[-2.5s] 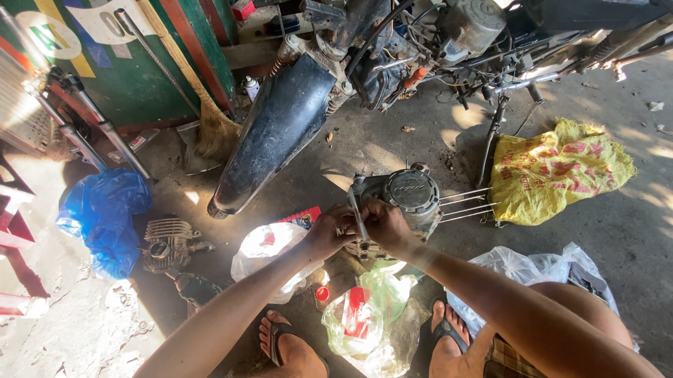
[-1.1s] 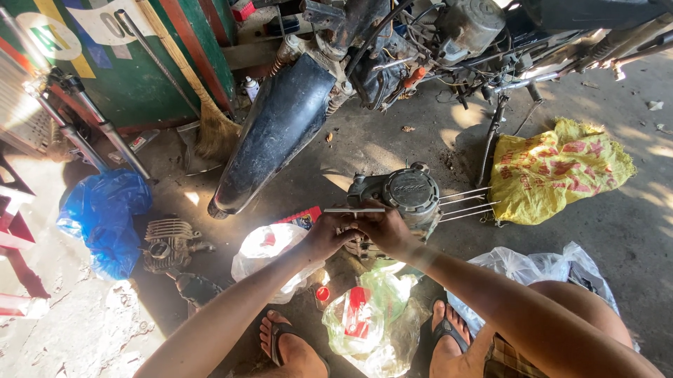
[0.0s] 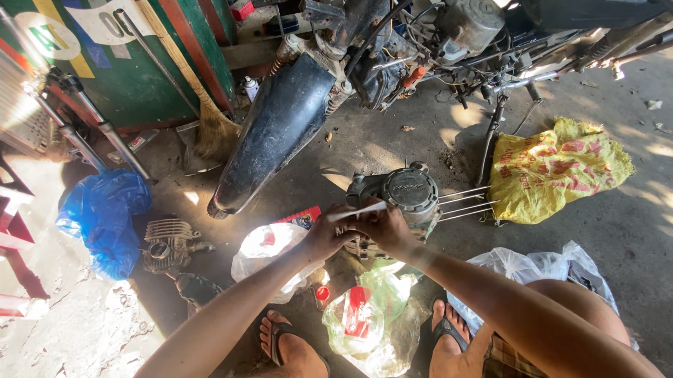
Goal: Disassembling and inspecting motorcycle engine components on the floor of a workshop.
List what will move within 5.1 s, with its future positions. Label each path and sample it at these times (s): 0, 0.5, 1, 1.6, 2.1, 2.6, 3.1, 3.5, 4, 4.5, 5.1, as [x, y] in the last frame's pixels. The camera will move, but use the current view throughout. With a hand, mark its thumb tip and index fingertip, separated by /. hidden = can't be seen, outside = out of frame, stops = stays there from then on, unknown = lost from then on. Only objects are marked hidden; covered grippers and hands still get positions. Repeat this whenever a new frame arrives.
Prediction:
metal T-handle socket wrench: [356, 213] [356, 213] [345, 215] [342, 214] [335, 198] [337, 186] [337, 178] [341, 183] [363, 183] [382, 200] [394, 222]
left hand: [362, 235]/[364, 221] [363, 236]/[366, 225] [353, 236]/[353, 230] [349, 234]/[345, 233] [344, 208]/[341, 206] [343, 215]/[334, 227] [345, 213]/[334, 224] [343, 219]/[337, 218] [336, 220]/[338, 212] [339, 230]/[341, 223] [365, 203]/[359, 180]
right hand: [351, 224]/[360, 219] [351, 230]/[354, 195] [364, 225]/[370, 220] [340, 219]/[342, 214] [340, 197]/[328, 182] [347, 186]/[322, 175] [336, 192]/[326, 170] [348, 190]/[333, 168] [361, 161]/[368, 150] [384, 178]/[397, 171] [401, 229]/[396, 217]

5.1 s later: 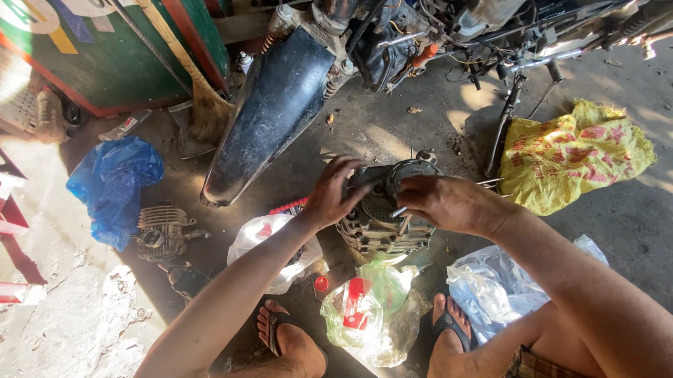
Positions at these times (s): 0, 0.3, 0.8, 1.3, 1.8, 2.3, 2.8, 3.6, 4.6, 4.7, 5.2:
metal T-handle socket wrench: [401, 210] [384, 213] [384, 212] [382, 212] [404, 213] [426, 213] [447, 214] hidden hidden hidden hidden
left hand: [370, 188]/[364, 163] [392, 237]/[410, 169] [388, 245]/[408, 160] [396, 237]/[408, 155] [397, 215]/[407, 151] [388, 235]/[403, 153] stops
right hand: [408, 218]/[403, 205] [421, 214]/[389, 215] [397, 239]/[410, 228] [374, 211]/[391, 210] [389, 207]/[394, 206] [441, 209]/[444, 207] [451, 211]/[450, 211] [432, 197]/[439, 195] [413, 213]/[445, 211] [415, 206]/[445, 209] [429, 194]/[436, 200]

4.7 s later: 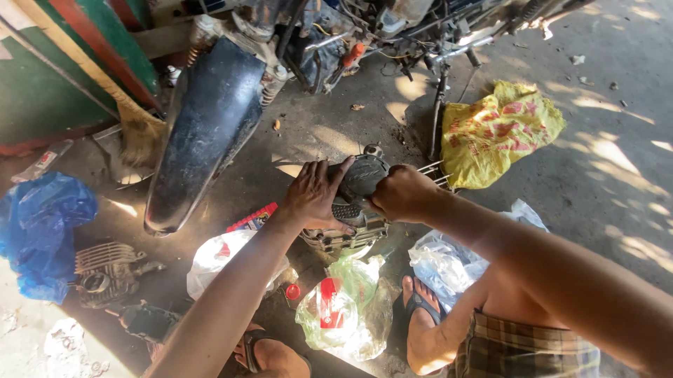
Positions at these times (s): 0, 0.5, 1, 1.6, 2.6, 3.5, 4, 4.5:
left hand: [348, 237]/[348, 153] [349, 237]/[348, 154] [350, 235]/[347, 153] [346, 238]/[341, 157] [347, 231]/[344, 152] [396, 198]/[389, 190] [397, 198]/[405, 164] [397, 197]/[400, 172]
right hand: [366, 206]/[394, 204] [377, 192]/[386, 196] [403, 210]/[389, 197] [378, 222]/[393, 204] [366, 189]/[389, 199] [403, 171]/[403, 170] [401, 180]/[394, 176] [392, 162]/[403, 168]

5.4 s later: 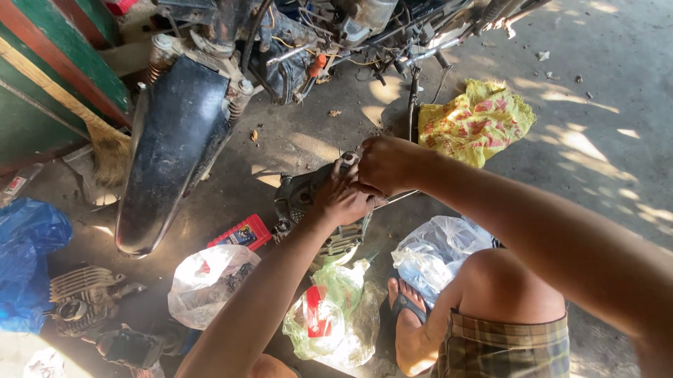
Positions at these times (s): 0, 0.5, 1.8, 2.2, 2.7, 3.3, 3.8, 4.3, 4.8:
metal T-handle socket wrench: hidden hidden hidden [374, 149] [369, 145] [366, 152] [366, 145] [360, 151] [356, 159]
left hand: [383, 199]/[382, 167] [380, 194]/[377, 169] [375, 178]/[364, 168] [369, 171]/[362, 169] [368, 177]/[361, 172] [368, 180]/[360, 170] [362, 169]/[369, 145] [394, 144]/[387, 150] [369, 133]/[380, 128]
right hand: [365, 193]/[377, 186] [358, 167]/[374, 173] [370, 161]/[374, 162] [367, 123]/[367, 160] [369, 157]/[369, 154] [359, 159]/[369, 155] [361, 162]/[359, 157] [358, 179]/[357, 175] [355, 180]/[357, 181]

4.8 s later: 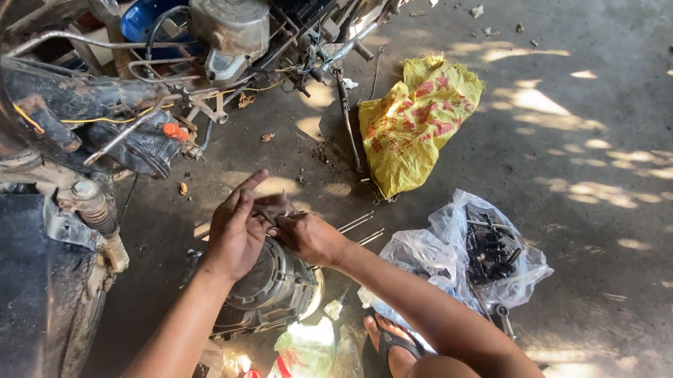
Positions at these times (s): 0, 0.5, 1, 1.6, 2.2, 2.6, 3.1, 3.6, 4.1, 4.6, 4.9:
metal T-handle socket wrench: [268, 218] [286, 217] hidden hidden [260, 215] [262, 217] [265, 221] [269, 224] [272, 207] hidden hidden
left hand: [267, 195]/[283, 181] [282, 210]/[299, 206] [300, 205]/[296, 204] [285, 196]/[274, 199] [275, 186]/[284, 196] [288, 210]/[303, 201] [299, 201]/[288, 204] [283, 197]/[289, 204] [267, 198]/[281, 199] [308, 213]/[304, 182] [307, 238]/[293, 242]
right hand: [278, 237]/[283, 234] [287, 232]/[287, 225] [296, 233]/[293, 226] [295, 234]/[288, 230] [279, 239]/[277, 227] [295, 234]/[293, 231] [303, 238]/[304, 241] [287, 239]/[286, 231] [289, 237]/[291, 231] [302, 237]/[300, 237] [301, 237]/[298, 237]

